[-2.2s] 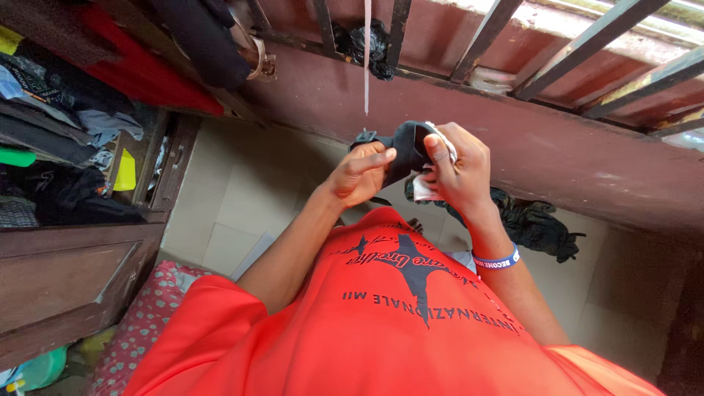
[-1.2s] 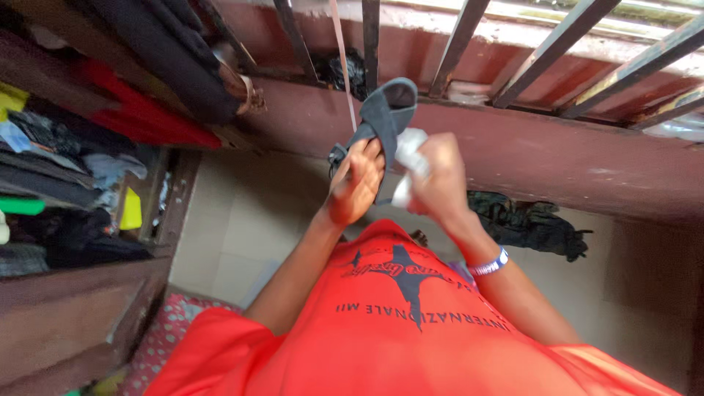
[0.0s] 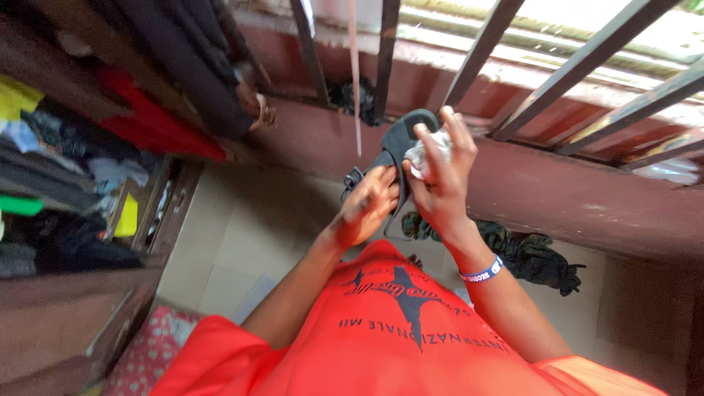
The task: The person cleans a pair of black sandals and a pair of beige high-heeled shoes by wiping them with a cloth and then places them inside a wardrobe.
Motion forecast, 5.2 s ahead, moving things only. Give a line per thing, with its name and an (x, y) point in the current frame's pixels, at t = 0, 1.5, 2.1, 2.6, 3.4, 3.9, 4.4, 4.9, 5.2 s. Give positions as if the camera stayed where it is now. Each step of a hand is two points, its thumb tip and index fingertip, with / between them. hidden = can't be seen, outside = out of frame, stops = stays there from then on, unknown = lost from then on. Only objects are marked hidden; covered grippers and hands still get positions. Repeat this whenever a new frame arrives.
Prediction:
black block-heel sandal: (394, 152) (368, 193) (371, 194) (358, 173) (392, 201) (361, 167) (407, 135) (368, 134) (354, 140)
white wiping cloth: (429, 154) (423, 157) (383, 179) (457, 150) (397, 170) (428, 219) (442, 213) (405, 227) (407, 201)
left hand: (355, 167)/(380, 173) (386, 240)/(398, 208) (394, 239)/(404, 213) (378, 216)/(376, 177) (399, 248)/(384, 232) (381, 201)/(388, 178) (318, 148)/(326, 146) (355, 152)/(367, 154) (362, 162)/(358, 141)
right hand: (410, 161)/(424, 134) (415, 164)/(427, 154) (394, 200)/(381, 177) (452, 164)/(451, 148) (386, 168)/(379, 150) (409, 202)/(403, 177) (448, 168)/(437, 169) (404, 187)/(387, 217) (398, 195)/(398, 205)

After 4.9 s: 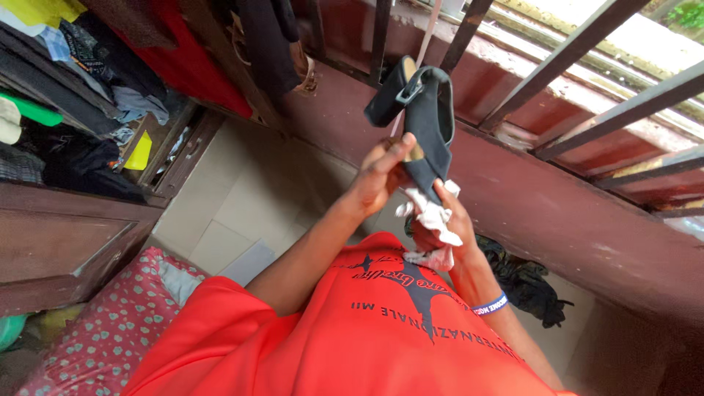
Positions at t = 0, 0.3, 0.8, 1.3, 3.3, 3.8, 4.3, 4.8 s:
black block-heel sandal: (420, 121) (404, 124) (411, 162) (369, 146) hidden hidden hidden hidden
white wiping cloth: (433, 222) (440, 198) (428, 129) (442, 160) outside (372, 93) (527, 204) (530, 236)
left hand: (404, 136)/(412, 141) (407, 147)/(405, 126) (411, 178)/(419, 154) (354, 178)/(366, 143) unknown
right hand: (441, 183)/(418, 209) (434, 189)/(429, 199) (432, 154)/(415, 133) (461, 133)/(441, 140) unknown

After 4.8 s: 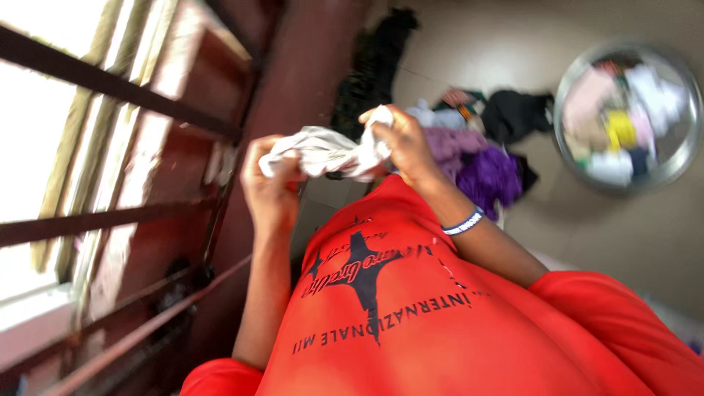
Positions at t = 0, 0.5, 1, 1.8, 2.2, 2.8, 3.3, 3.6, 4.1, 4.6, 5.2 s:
white wiping cloth: (328, 152) (368, 240) (425, 287) (471, 316) (471, 287) (331, 320) outside outside outside outside (357, 383)
left hand: (296, 154)/(289, 147) (349, 238)/(362, 232) (401, 249)/(402, 253) (448, 273)/(443, 275) (446, 309)/(449, 292) outside outside outside outside outside outside
right hand: (374, 127)/(365, 119) (369, 256)/(376, 238) (449, 299)/(442, 295) (507, 326)/(492, 314) (477, 334)/(473, 275) (330, 321)/(310, 309) (348, 395)/(319, 390) outside/(329, 394) outside outside (368, 382)/(340, 365)

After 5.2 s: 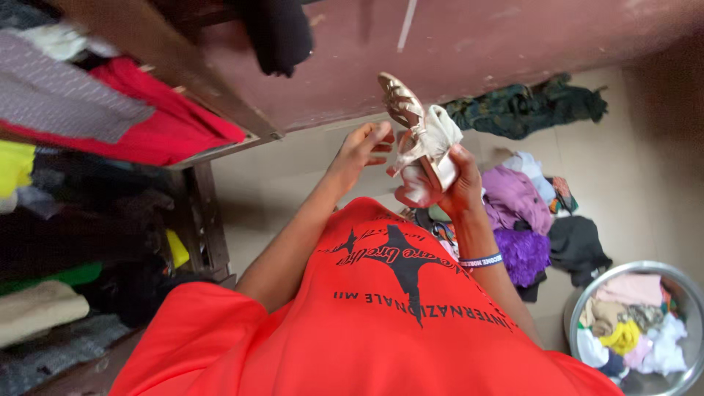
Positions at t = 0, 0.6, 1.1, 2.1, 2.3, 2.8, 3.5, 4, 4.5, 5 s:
white wiping cloth: (431, 154) (520, 194) (506, 171) (500, 186) (537, 194) (555, 171) (624, 130) (606, 119) (605, 114) (527, 166)
beige high-heeled sandal: (416, 130) (474, 110) (477, 130) (480, 159) (496, 154) (555, 130) (574, 157) (559, 154) (552, 145) (551, 118)
left hand: (385, 133)/(394, 142) (471, 96)/(489, 97) (471, 122)/(484, 116) (482, 143)/(486, 131) (503, 136)/(503, 129) (553, 110)/(570, 115) (587, 101)/(608, 125) (574, 97)/(585, 123) (562, 96)/(575, 127) (536, 81)/(564, 100)
right hand: (457, 151)/(430, 134) (556, 196)/(539, 179) (503, 168)/(506, 151) (503, 185)/(515, 171) (549, 192)/(561, 182) (529, 193)/(532, 179) (623, 124)/(643, 114) (593, 124)/(607, 103) (603, 111)/(616, 96) (523, 171)/(532, 155)

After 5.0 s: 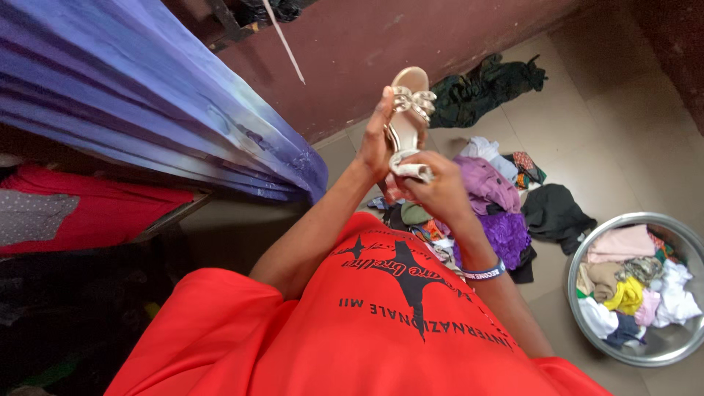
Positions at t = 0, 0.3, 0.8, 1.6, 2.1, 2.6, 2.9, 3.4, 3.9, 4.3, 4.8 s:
white wiping cloth: (409, 169) (425, 142) (416, 152) (435, 122) (338, 97) (285, 153) (179, 167) (159, 58) (93, 133) (196, 76) (215, 76)
beige high-heeled sandal: (408, 121) (411, 113) (393, 117) (378, 105) (299, 145) (123, 186) (141, 189) (168, 193) (130, 158) (118, 130) (137, 110)
blue-purple curtain: (154, 99) (154, 99) (154, 99) (154, 99) (154, 99) (154, 99) (123, 62) (247, 52) (196, 73) (269, 32) (269, 37)
left hand: (383, 91)/(421, 100) (384, 89)/(426, 92) (354, 91)/(401, 88) (268, 103)/(323, 93) (314, 131)/(324, 129) (148, 170)/(140, 157) (208, 136)/(203, 127) (190, 191)/(194, 178) (143, 159)/(125, 138) (123, 123)/(117, 116) (139, 102)/(148, 113)
right hand: (407, 175)/(410, 158) (405, 153)/(413, 136) (400, 159)/(407, 148) (415, 103)/(428, 71) (318, 99)/(315, 71) (272, 144)/(262, 132) (170, 171)/(124, 137) (124, 97)/(80, 50) (89, 149)/(28, 131) (185, 68)/(153, 20) (201, 65)/(177, 12)

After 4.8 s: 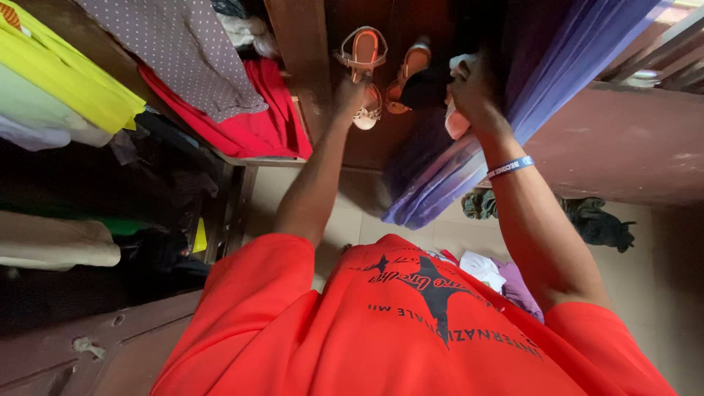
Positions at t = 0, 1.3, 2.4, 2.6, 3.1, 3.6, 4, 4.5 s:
white wiping cloth: (459, 93) (539, 166) (647, 254) (690, 267) (633, 248) (671, 277) (599, 292) (651, 253)
beige high-heeled sandal: (364, 77) (388, 85) hidden hidden hidden hidden hidden hidden
beige high-heeled sandal: (409, 75) (456, 191) (571, 225) (598, 230) (628, 236) (641, 233) (622, 213) (637, 226)
blue-purple curtain: (528, 93) (499, 97) stops
left hand: (371, 73)/(362, 82) (463, 184)/(438, 177) (592, 172)/(598, 195) (627, 189)/(635, 210) (643, 200)/(655, 209) (640, 193)/(624, 190) (657, 205)/(656, 214) (661, 198)/(666, 221)
right hand: (457, 80)/(477, 37) (532, 163)/(532, 135) (674, 257)/(674, 242) outside (637, 244)/(623, 239) (650, 269)/(647, 257) (616, 274)/(600, 277) (643, 255)/(653, 252)

